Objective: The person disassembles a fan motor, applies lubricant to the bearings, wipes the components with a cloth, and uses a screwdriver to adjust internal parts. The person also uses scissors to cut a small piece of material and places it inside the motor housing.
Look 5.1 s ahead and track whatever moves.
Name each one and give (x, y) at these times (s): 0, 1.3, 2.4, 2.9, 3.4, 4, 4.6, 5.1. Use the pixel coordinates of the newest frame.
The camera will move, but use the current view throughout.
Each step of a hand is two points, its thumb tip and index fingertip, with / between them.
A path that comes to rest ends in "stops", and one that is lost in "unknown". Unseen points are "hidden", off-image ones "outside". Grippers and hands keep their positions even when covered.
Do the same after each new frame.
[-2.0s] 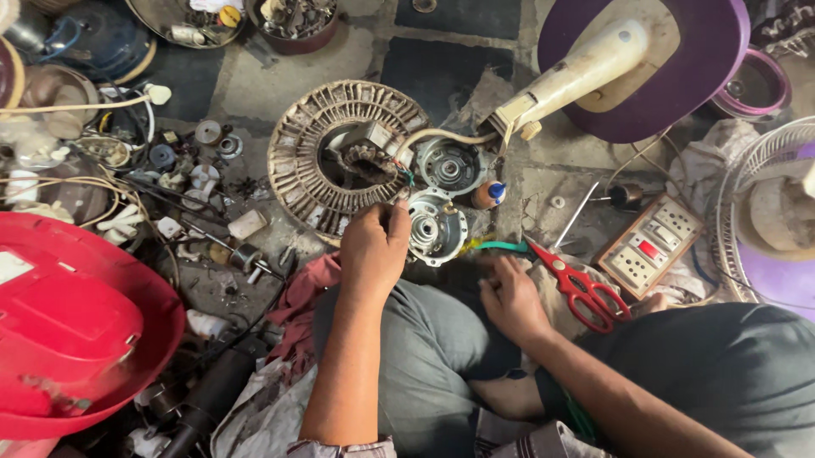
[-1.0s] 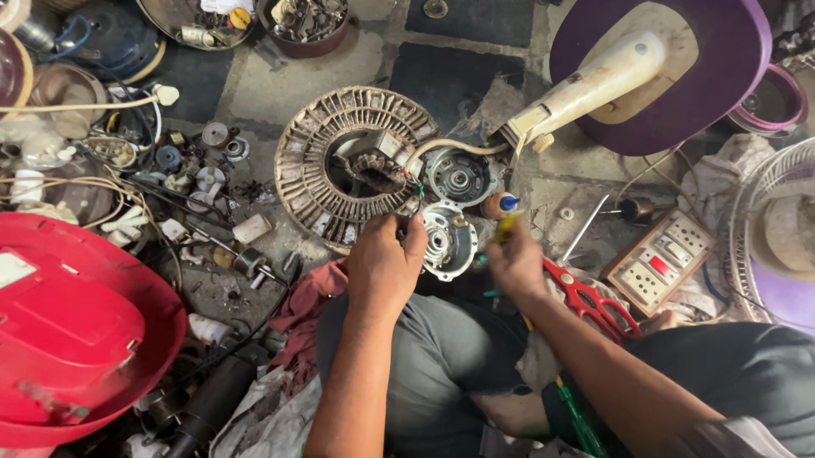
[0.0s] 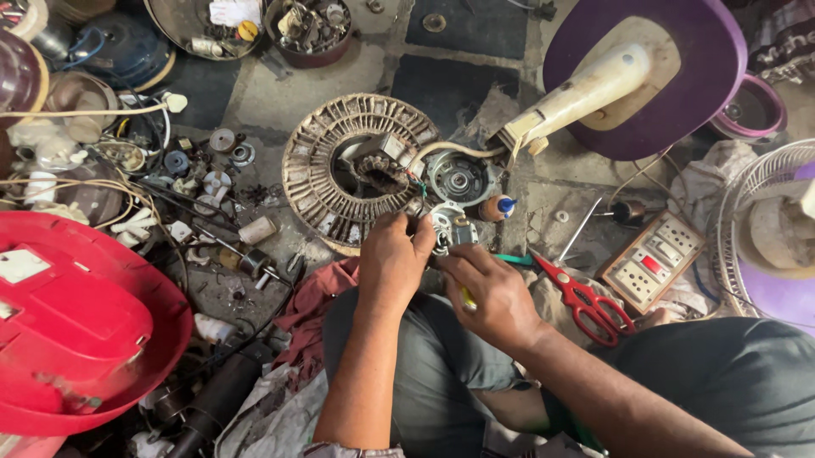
small yellow-handled screwdriver: (465, 296) (484, 296) (478, 253) (487, 256) (470, 262) (460, 264) (469, 288) (517, 290)
right hand: (450, 280)/(444, 263) (467, 282)/(453, 267) (460, 258)/(463, 240) (464, 258)/(470, 241) (465, 268)/(455, 248) (466, 263)/(457, 249) (478, 299)/(454, 267) (488, 285)/(492, 268)

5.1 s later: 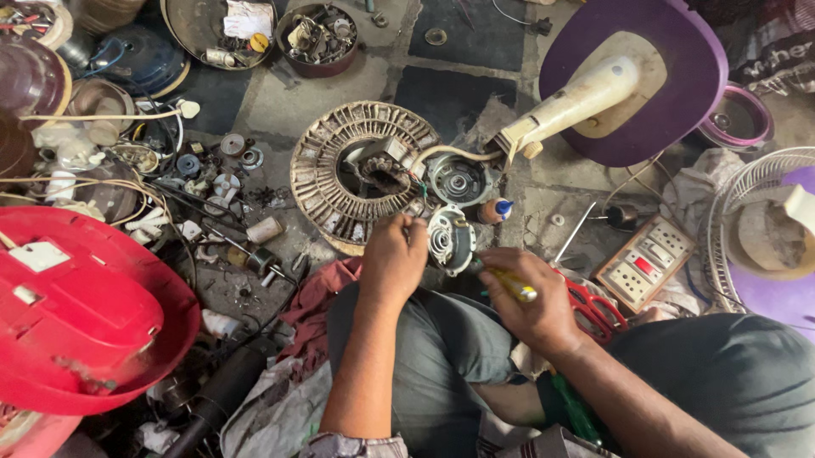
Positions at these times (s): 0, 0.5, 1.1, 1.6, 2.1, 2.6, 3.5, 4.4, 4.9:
round silver motor end cover: (446, 239) (456, 244) (459, 246) (433, 241) (427, 236) stops
small yellow-handled screwdriver: (512, 284) (528, 300) (539, 264) (478, 225) (448, 245) (446, 234) (478, 210) (462, 268) (460, 278)
left hand: (418, 218)/(410, 220) (483, 302)/(482, 297) (450, 263)/(420, 234) (410, 239)/(400, 227) (407, 233)/(403, 213) stops
right hand: (485, 280)/(488, 263) (512, 309)/(504, 299) (513, 273)/(512, 273) (460, 231)/(460, 225) (455, 259)/(456, 240) (436, 237)/(434, 223) (466, 217)/(472, 220) (445, 261)/(444, 246) (444, 269)/(442, 252)

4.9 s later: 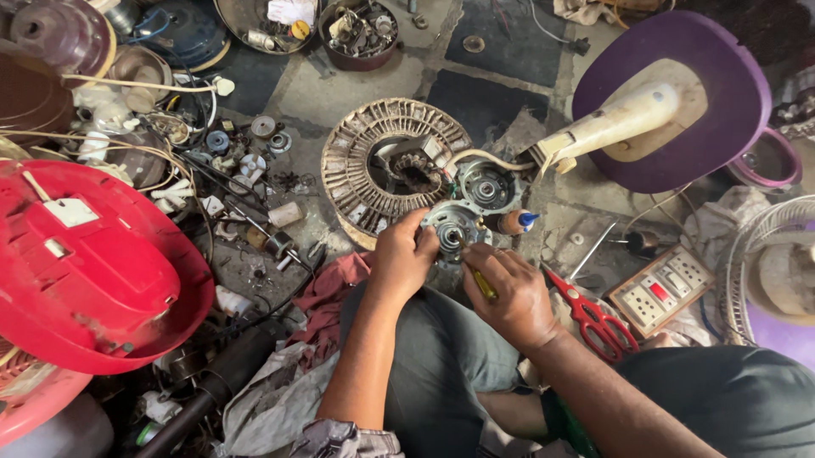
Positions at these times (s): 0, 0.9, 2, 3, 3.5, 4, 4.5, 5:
small yellow-handled screwdriver: (483, 282) (491, 285) (491, 277) (491, 278) (493, 275) (493, 270) (500, 266) (522, 282)
right hand: (468, 272)/(468, 255) (471, 275)/(474, 258) (470, 268)/(474, 256) (470, 269)/(472, 255) (471, 268)/(473, 256) (470, 260)/(471, 249) (475, 263)/(473, 249) (501, 282)/(498, 274)

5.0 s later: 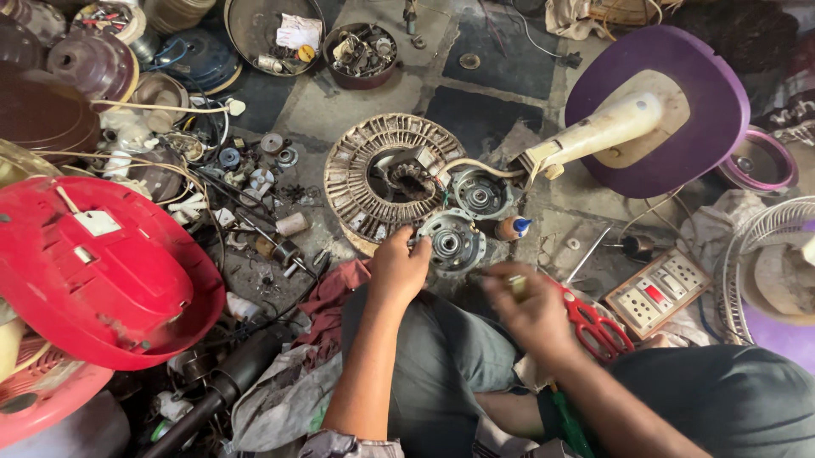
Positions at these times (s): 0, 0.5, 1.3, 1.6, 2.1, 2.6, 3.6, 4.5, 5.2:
small yellow-handled screwdriver: (514, 284) (431, 291) (540, 251) (464, 249) (470, 248) (468, 256) (515, 232) (521, 228) (494, 257)
left hand: (429, 235)/(421, 229) (426, 242)/(423, 249) (432, 246)/(437, 243) (433, 248)/(435, 244) (435, 249)/(439, 241) (432, 249)/(437, 240) (436, 242)/(430, 242) (434, 242)/(430, 237) (430, 235)/(427, 227)
right hand: (494, 284)/(491, 276) (430, 296)/(424, 265) (506, 257)/(500, 251) (469, 256)/(459, 230) (469, 258)/(457, 231) (470, 259)/(457, 233) (491, 236)/(494, 233) (497, 227)/(496, 228) (520, 230)/(519, 230)

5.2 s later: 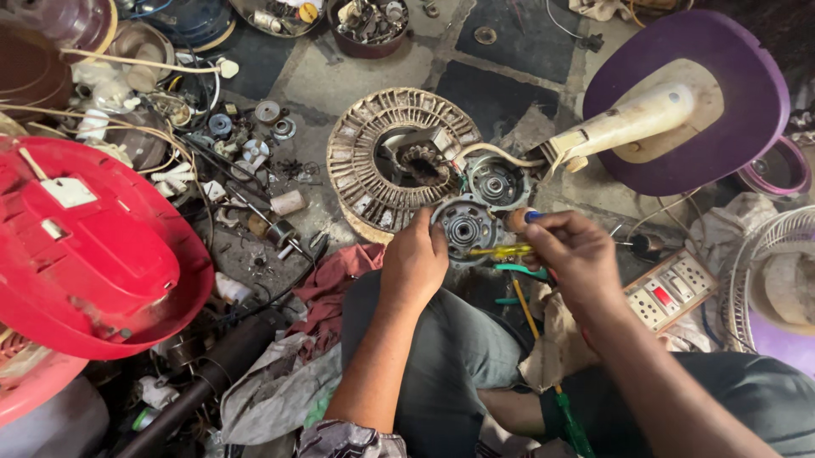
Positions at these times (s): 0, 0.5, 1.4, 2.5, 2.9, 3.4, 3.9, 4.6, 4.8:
small yellow-handled screwdriver: (507, 252) (525, 278) (519, 234) (500, 240) (506, 228) (497, 227) stops
right hand: (538, 226)/(536, 225) (538, 268)/(504, 272) (531, 257)/(508, 229) (490, 250)/(477, 241) (503, 240)/(487, 230) (497, 242)/(479, 234) stops

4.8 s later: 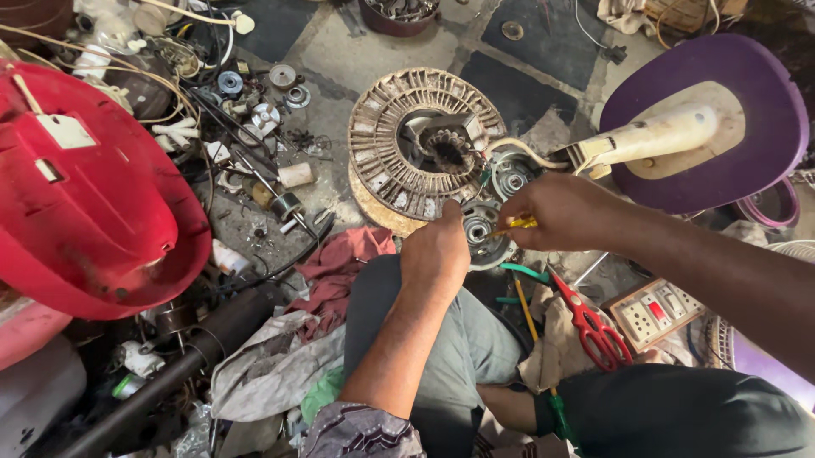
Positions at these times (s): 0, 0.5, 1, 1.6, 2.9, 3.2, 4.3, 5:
small yellow-handled screwdriver: (520, 223) (502, 229) (519, 229) (517, 231) hidden hidden hidden hidden
left hand: (453, 227)/(450, 219) (458, 229)/(454, 224) (453, 226)/(450, 217) (452, 226)/(447, 219) (458, 204)/(453, 197) (460, 210)/(459, 200) stops
right hand: (516, 237)/(499, 227) (506, 244)/(496, 235) (509, 243)/(495, 225) (512, 244)/(501, 228) (505, 259)/(497, 228) stops

